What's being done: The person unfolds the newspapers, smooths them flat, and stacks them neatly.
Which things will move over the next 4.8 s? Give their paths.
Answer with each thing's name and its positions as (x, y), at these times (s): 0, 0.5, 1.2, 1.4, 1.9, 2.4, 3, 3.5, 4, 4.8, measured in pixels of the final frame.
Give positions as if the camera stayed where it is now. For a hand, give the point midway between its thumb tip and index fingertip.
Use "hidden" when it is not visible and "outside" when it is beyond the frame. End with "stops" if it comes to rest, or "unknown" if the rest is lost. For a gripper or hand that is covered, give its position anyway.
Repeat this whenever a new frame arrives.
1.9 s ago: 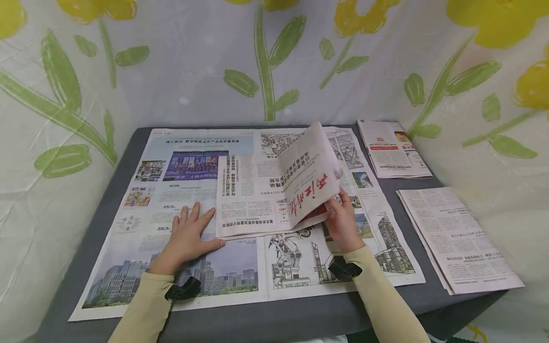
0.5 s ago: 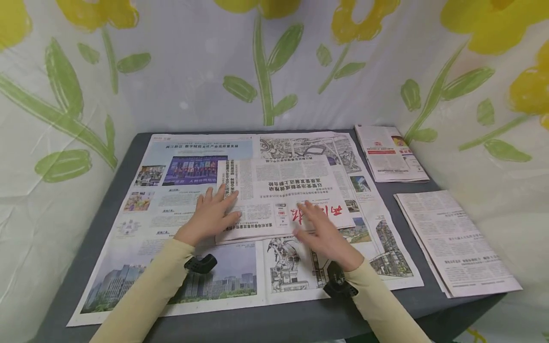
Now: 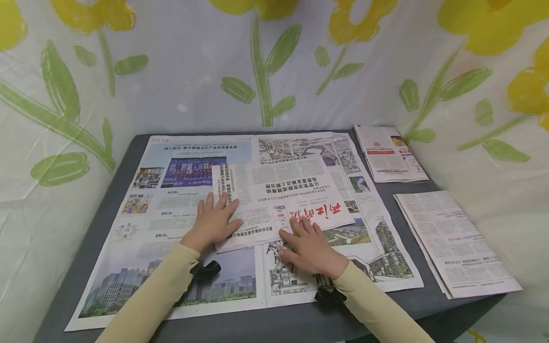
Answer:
newspaper with pink flower photos: (279, 200) (270, 198) (272, 200) (273, 200) (272, 200) (271, 200) (250, 199) (229, 202) stops
left hand: (235, 209) (252, 229) (292, 229) (306, 224) (308, 227) (292, 208) (203, 181) (136, 202) (123, 225) (96, 240)
right hand: (276, 240) (297, 214) (309, 191) (312, 189) (313, 189) (314, 189) (299, 204) (307, 205) stops

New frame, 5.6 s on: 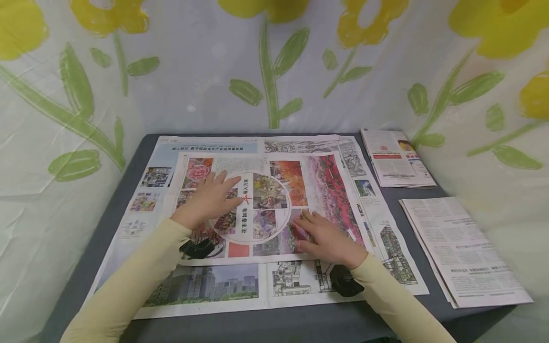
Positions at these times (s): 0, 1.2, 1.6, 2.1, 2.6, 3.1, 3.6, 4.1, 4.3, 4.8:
newspaper with pink flower photos: (257, 203) (254, 207) (249, 221) (259, 228) (260, 221) (263, 211) stops
left hand: (236, 187) (253, 195) (243, 205) (251, 232) (261, 223) unknown
right hand: (290, 230) (279, 251) (296, 233) (302, 209) (309, 203) (319, 206) (321, 205) stops

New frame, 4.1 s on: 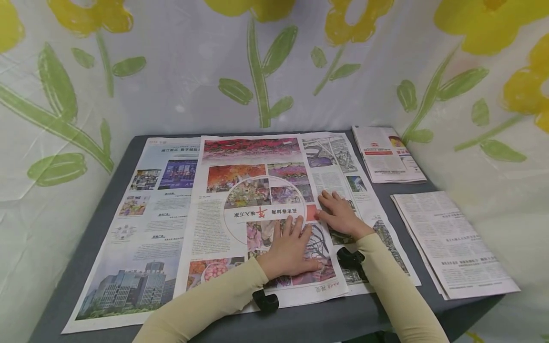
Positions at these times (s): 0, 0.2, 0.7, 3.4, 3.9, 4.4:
left hand: (312, 242) (309, 239) (288, 216) unknown
right hand: (314, 202) (314, 201) (311, 199) (339, 222) unknown

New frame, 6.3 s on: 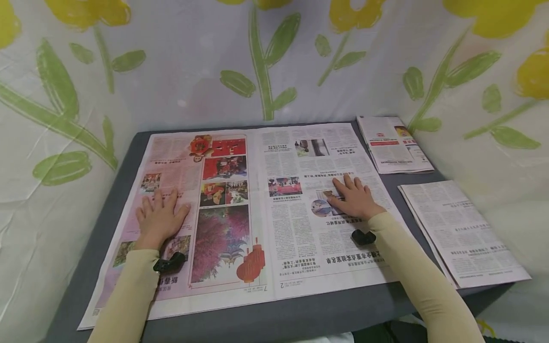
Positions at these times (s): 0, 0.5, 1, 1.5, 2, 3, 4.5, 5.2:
newspaper with orange page: (460, 231) (460, 231) (451, 230) (447, 206) (440, 172) (289, 195) (288, 193) (304, 189)
right hand: (327, 188) (389, 185) (473, 230) unknown

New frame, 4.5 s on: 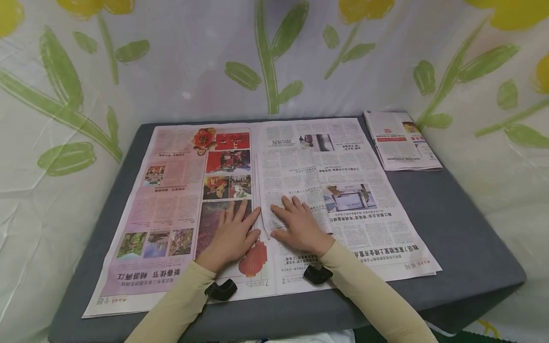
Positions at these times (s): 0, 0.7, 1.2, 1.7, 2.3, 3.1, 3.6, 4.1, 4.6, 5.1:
newspaper with orange page: (292, 189) (307, 184) (322, 185) (321, 187) (320, 189) (318, 193) (285, 185) (273, 182) stops
left hand: (255, 218) (255, 219) (255, 219) (255, 218) (255, 208) (266, 185) (248, 208) (265, 230) (276, 220) (314, 214)
right hand: (267, 217) (333, 185) (360, 186) unknown

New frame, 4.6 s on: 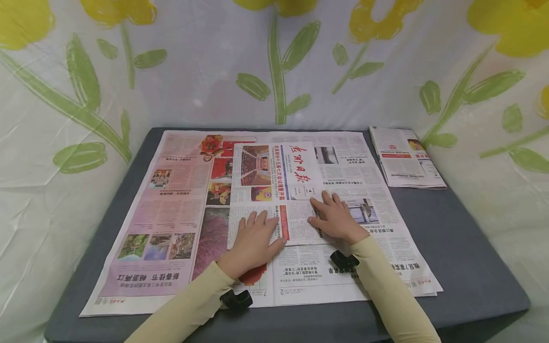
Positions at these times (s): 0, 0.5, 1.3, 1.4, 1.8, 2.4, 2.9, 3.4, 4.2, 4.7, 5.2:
newspaper with orange page: (277, 191) (277, 192) (276, 192) (276, 192) (274, 192) (232, 190) (230, 195) (238, 198) (253, 198) (258, 200) (258, 199)
left hand: (279, 229) (316, 225) (304, 218) (302, 216) (274, 190) (168, 184) (132, 217) (140, 208) (197, 229) (205, 234) (251, 194)
right hand: (307, 205) (319, 191) (320, 190) (321, 190) (310, 200) (302, 209) (303, 210) (310, 212) (332, 215) (338, 213) (291, 229)

